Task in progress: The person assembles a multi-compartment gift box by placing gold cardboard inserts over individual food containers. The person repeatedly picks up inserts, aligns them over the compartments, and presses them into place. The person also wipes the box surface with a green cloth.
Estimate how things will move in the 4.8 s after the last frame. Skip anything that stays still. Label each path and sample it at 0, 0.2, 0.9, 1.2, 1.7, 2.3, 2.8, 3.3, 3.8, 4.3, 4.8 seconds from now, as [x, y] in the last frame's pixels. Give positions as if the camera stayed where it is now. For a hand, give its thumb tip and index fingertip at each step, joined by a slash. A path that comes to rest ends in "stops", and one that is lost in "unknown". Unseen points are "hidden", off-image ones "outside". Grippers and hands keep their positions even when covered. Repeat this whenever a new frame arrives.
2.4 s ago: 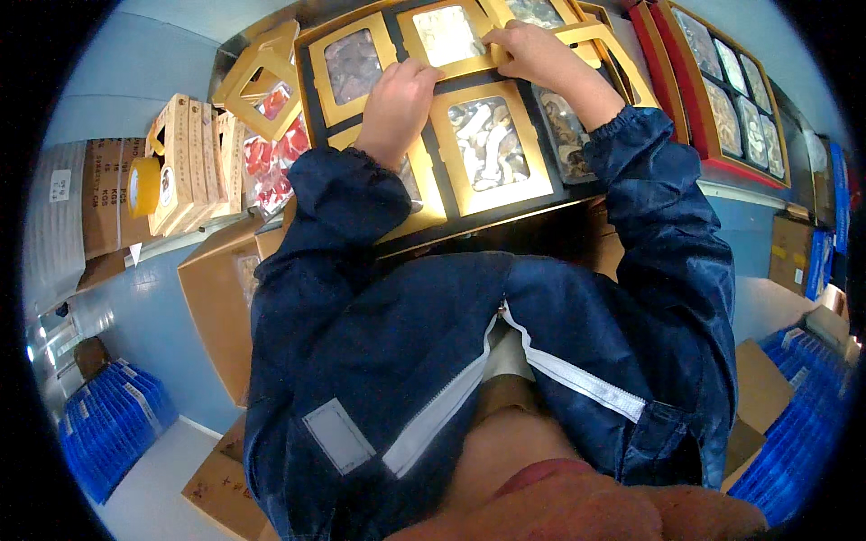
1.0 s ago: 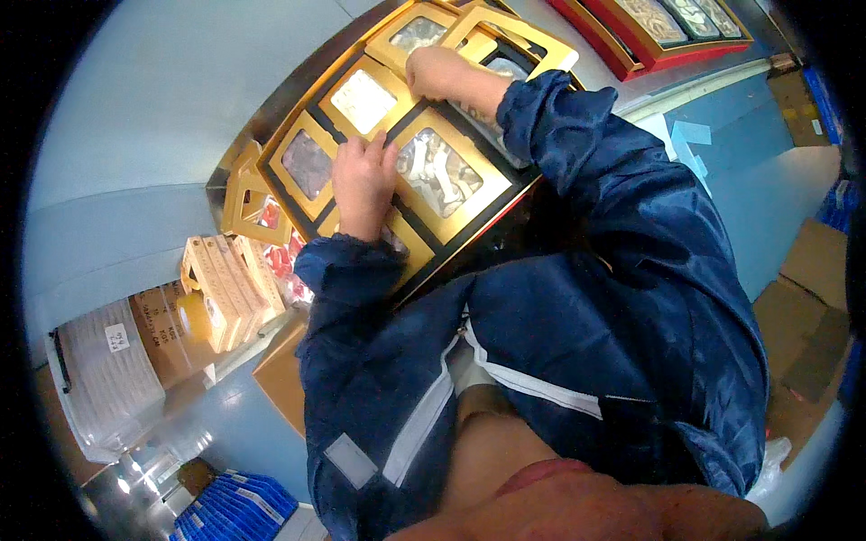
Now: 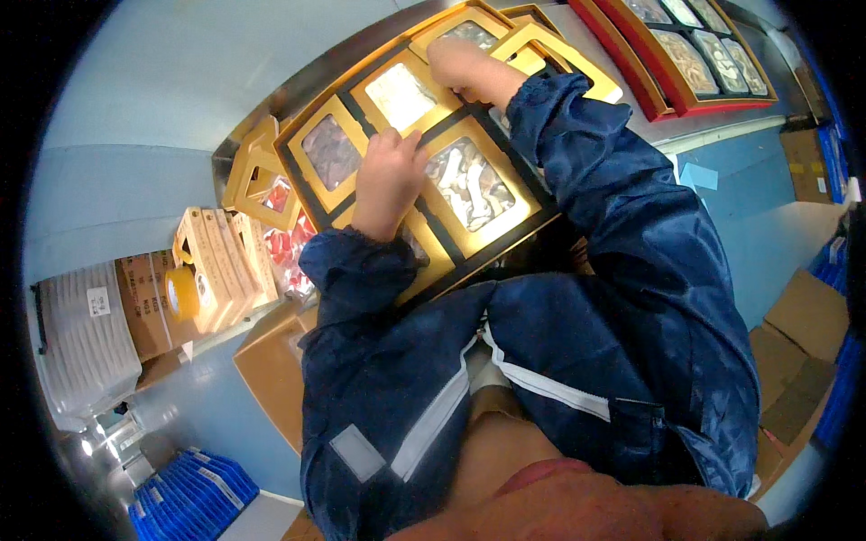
green cloth: hidden hidden hidden hidden hidden hidden hidden [396, 366] [559, 279] [670, 257] [779, 223]
gray gloves: hidden hidden hidden hidden hidden hidden hidden [397, 326] [599, 215] [568, 174] [482, 316]
left hand: [422, 152]/[419, 133] [421, 151]/[419, 133] [389, 148]/[374, 122] [421, 321]/[423, 307] [504, 355]/[509, 334] [497, 377]/[501, 355] [480, 395]/[486, 371] [381, 372]/[362, 290] [541, 233]/[591, 193] [555, 192]/[563, 177] [482, 321]/[501, 295]
right hand: [444, 76]/[447, 76] [450, 79]/[454, 79] [459, 104]/[459, 98] [577, 324]/[577, 322] [634, 291]/[629, 284] [620, 284]/[619, 273] [564, 324]/[559, 309] [610, 387]/[601, 365] [581, 291]/[616, 208] [706, 232]/[686, 214] [800, 206]/[796, 199]

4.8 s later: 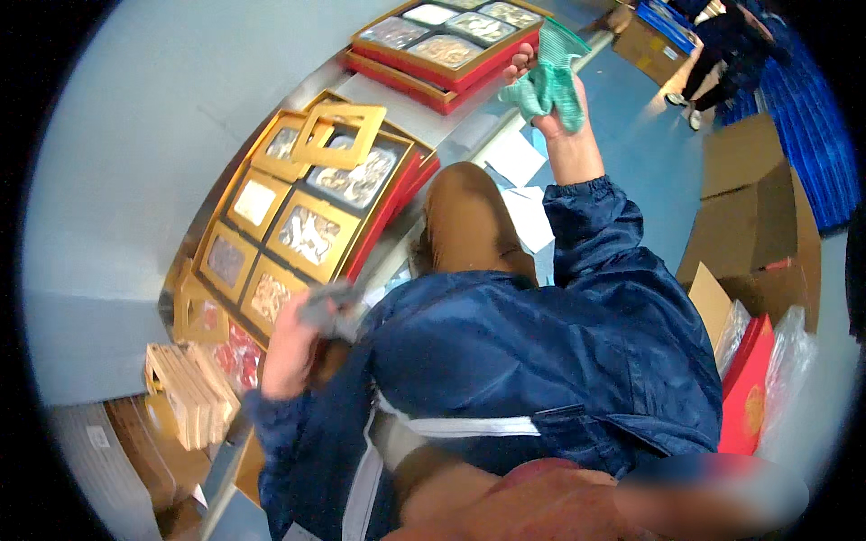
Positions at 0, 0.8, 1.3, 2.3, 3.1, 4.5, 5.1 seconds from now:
green cloth: [548, 81] [675, 57] [688, 68] hidden hidden hidden hidden
left hand: [334, 312]/[343, 289] [374, 367]/[380, 355] [382, 366]/[387, 356] [374, 387]/[374, 378] [304, 253]/[265, 231] [259, 222]/[232, 220] [262, 220]/[232, 215]
right hand: [553, 52]/[539, 50] [700, 58]/[700, 51] [714, 73]/[711, 67] [670, 39]/[662, 32] [293, 212]/[279, 188] [247, 208]/[248, 207] [251, 202]/[249, 199]

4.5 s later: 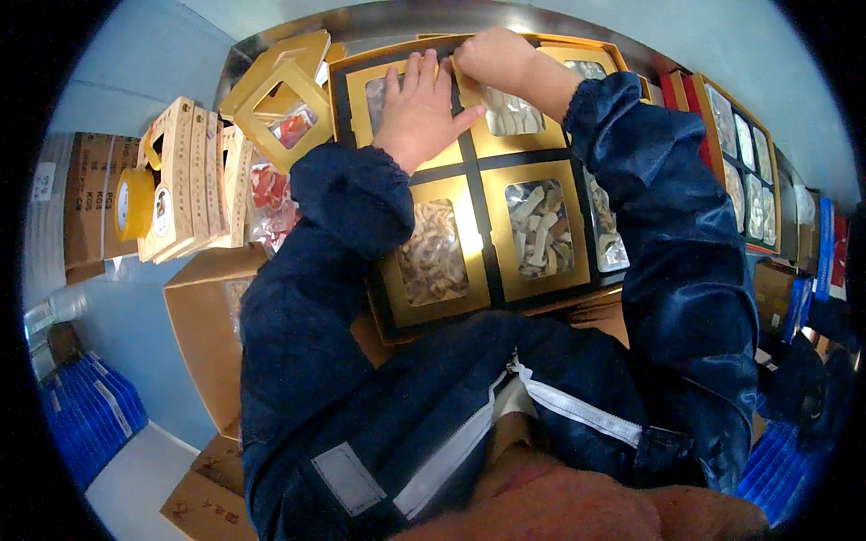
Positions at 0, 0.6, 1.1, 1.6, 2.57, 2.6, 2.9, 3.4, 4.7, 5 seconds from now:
six-compartment gift box: [517, 162] [517, 162] [517, 162] [536, 158] [565, 145] [554, 143] [583, 183] stops
gold cardboard window insert: [510, 105] [512, 108] [537, 88] stops
gold cardboard window insert: [643, 161] [643, 161] [643, 161] [643, 161] [643, 161] [643, 161] [643, 161] [636, 179] [599, 275] [589, 284]
gold cardboard window insert: [582, 73] [582, 73] [582, 73] [582, 73] [582, 73] [582, 73] [582, 73] [607, 97] [539, 145] [539, 145]
left hand: [476, 105]/[442, 60] [482, 109]/[451, 57] [480, 110]/[473, 67] [349, 181]/[358, 166] [339, 132]/[365, 134] [330, 132]/[355, 134] [337, 105]/[336, 98] [620, 115]/[600, 55] [580, 235]/[583, 168] [578, 241]/[579, 196]
right hand: [474, 70]/[472, 67] [485, 71]/[484, 64] [485, 86]/[500, 46] [677, 179]/[656, 177] [638, 207]/[607, 201] [632, 206]/[601, 201] [655, 186]/[642, 177] [657, 175]/[675, 161] [632, 243]/[654, 223] [619, 241]/[646, 215]

